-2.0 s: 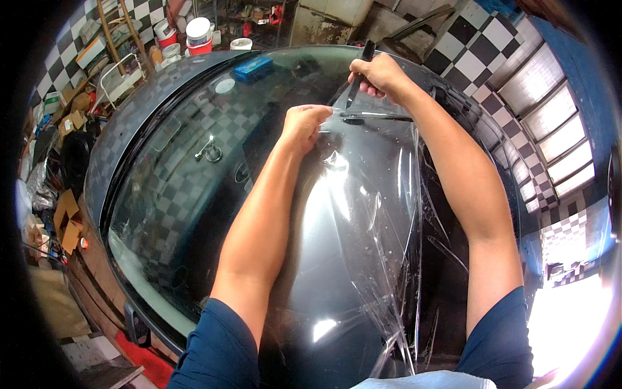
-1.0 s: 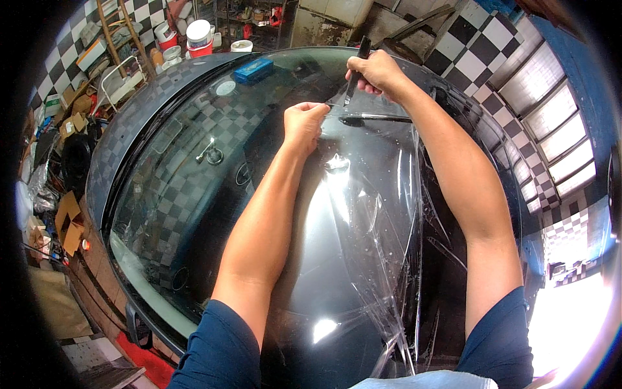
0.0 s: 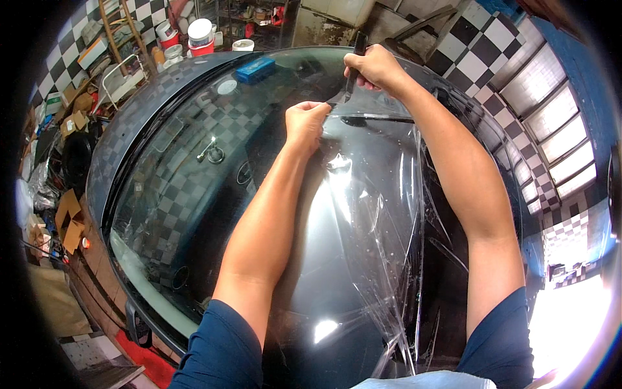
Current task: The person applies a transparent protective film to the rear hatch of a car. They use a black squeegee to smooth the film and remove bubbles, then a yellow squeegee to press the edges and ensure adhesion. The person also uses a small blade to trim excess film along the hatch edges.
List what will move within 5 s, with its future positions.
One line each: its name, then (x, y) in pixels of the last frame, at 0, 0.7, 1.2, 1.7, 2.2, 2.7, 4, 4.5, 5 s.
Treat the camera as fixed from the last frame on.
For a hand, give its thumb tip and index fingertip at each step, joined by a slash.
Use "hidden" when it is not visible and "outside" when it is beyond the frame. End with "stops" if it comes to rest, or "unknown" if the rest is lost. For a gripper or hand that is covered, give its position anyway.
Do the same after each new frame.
black utility knife: (355, 66) (350, 73) (339, 70) (332, 67) (311, 44) (512, 303) (448, 379) outside hidden
transparent protective film sheet: (381, 209) (381, 210) (381, 211) (381, 215) (381, 217) (390, 215) (381, 237) (394, 276) (388, 272)
left hand: (330, 104)/(327, 108) (330, 105)/(327, 108) (329, 103)/(326, 106) (328, 104)/(325, 108) (330, 105)/(327, 109) (335, 107)/(334, 116) (274, 176)/(264, 168) (193, 327)/(189, 318) (246, 307)/(241, 292)
right hand: (347, 62)/(350, 74) (343, 67)/(345, 79) (329, 60)/(337, 75) (313, 63)/(327, 75) (298, 44)/(309, 49) (495, 312)/(520, 278) (442, 388)/(457, 376) outside outside

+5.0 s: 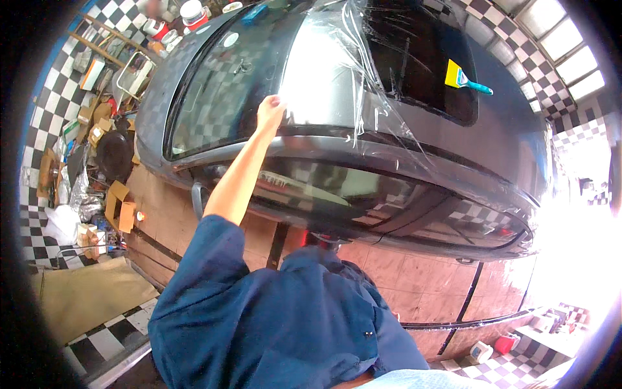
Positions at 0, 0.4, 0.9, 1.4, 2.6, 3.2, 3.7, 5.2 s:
transparent protective film sheet: (358, 63) (358, 64) (351, 66) (352, 60) (348, 57) (365, 52) (370, 54) (345, 54)
left hand: (284, 101)/(280, 98) (300, 73)/(296, 77) (308, 52)/(307, 52) (299, 57)/(301, 57) (338, 74)/(337, 74) (334, 76)/(331, 74) (329, 76)/(331, 74) (316, 69)/(317, 70)
right hand: (389, 298)/(389, 296) (392, 300)/(392, 298) (417, 241)/(419, 236) (373, 135)/(373, 126) (314, 26)/(326, 14) outside outside/(389, 3) (305, 17)/(304, 13)

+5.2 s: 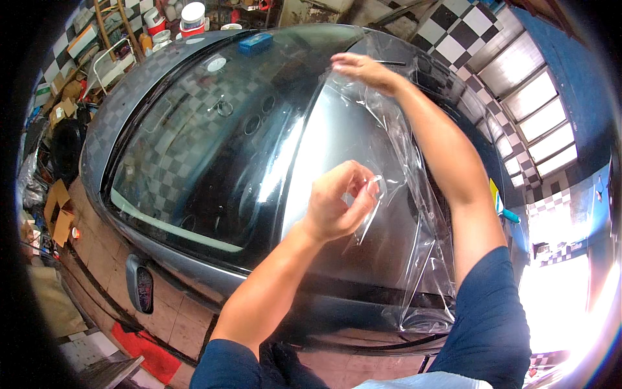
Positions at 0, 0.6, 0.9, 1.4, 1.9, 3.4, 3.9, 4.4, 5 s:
transparent protective film sheet: (400, 156) (404, 182) (374, 179) (390, 159) (375, 154) stops
left hand: (368, 181)/(370, 185) (269, 170)/(275, 181) (201, 248)/(203, 259) (195, 205)/(184, 209) (359, 53)/(345, 54) (372, 46)/(367, 55) (370, 57)/(368, 59) (377, 46)/(362, 68) (358, 45)/(360, 56)
right hand: (343, 67)/(338, 61) (440, 150)/(441, 140) (424, 171)/(427, 155) (423, 174)/(431, 150) (424, 178)/(434, 153) unknown

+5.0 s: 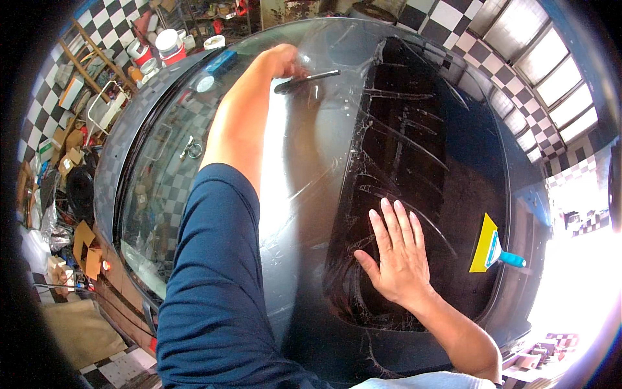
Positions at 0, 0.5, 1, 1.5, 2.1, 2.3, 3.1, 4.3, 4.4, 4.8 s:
transparent protective film sheet: (340, 175) (344, 173) (350, 178) (348, 176) (349, 175) (346, 176) (341, 175) (332, 188) (331, 186) (316, 181)
left hand: (296, 53)/(302, 64) (289, 60)/(285, 62) (288, 60)/(287, 60) (277, 62)/(274, 60) (257, 58)/(260, 55) (258, 68)/(251, 69) (289, 87)/(277, 90) (327, 100)/(308, 93) (320, 101)/(304, 94) (243, 132)/(225, 123)

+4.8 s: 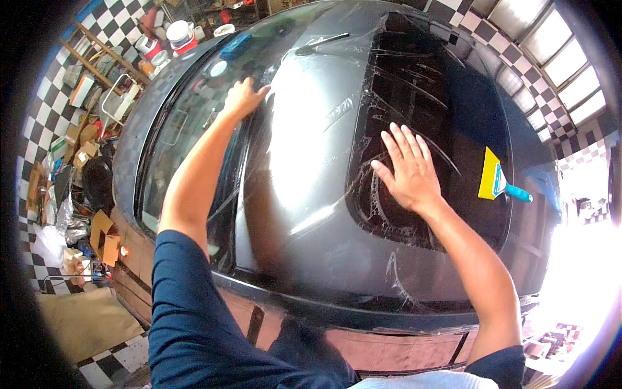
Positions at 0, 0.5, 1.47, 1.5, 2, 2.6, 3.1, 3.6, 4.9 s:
transparent protective film sheet: (335, 131) (329, 150) (329, 149) (330, 149) (324, 168) (315, 207) (312, 218) (311, 211) (326, 203)
left hand: (271, 89)/(253, 83) (227, 194)/(210, 194) (215, 182)/(214, 189) (215, 182)/(213, 189) (205, 241)/(201, 247) (189, 237)/(186, 241) (185, 240)/(181, 246) (185, 241)/(182, 249) (182, 242)/(178, 251)
right hand: (379, 164)/(391, 132) (380, 153)/(390, 123) (340, 195)/(353, 155) (347, 194)/(360, 154) (393, 326)/(406, 311) (328, 325)/(319, 318) (347, 326)/(335, 328) (347, 330)/(334, 334) (339, 336)/(327, 340)

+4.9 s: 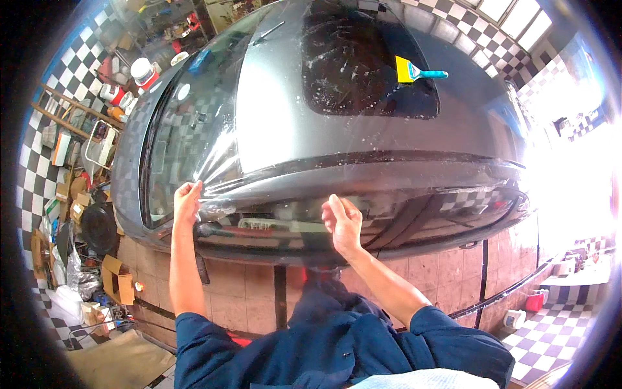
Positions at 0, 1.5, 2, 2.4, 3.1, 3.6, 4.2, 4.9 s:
transparent protective film sheet: (294, 102) (290, 106) (287, 105) (291, 104) (292, 100) (297, 93) stops
left hand: (198, 181)/(196, 190) (225, 135)/(223, 144) (219, 137)/(215, 140) (222, 142)/(218, 146) (226, 81)/(219, 92) (240, 57)/(235, 64) (236, 54)/(231, 59) (229, 69)/(220, 70)
right hand: (334, 197)/(327, 209) (289, 201)/(285, 212) (287, 206)/(285, 219) (290, 208)/(287, 219) (375, 156)/(378, 147) (372, 163)/(385, 151) (371, 170)/(388, 156) (364, 171)/(380, 154)

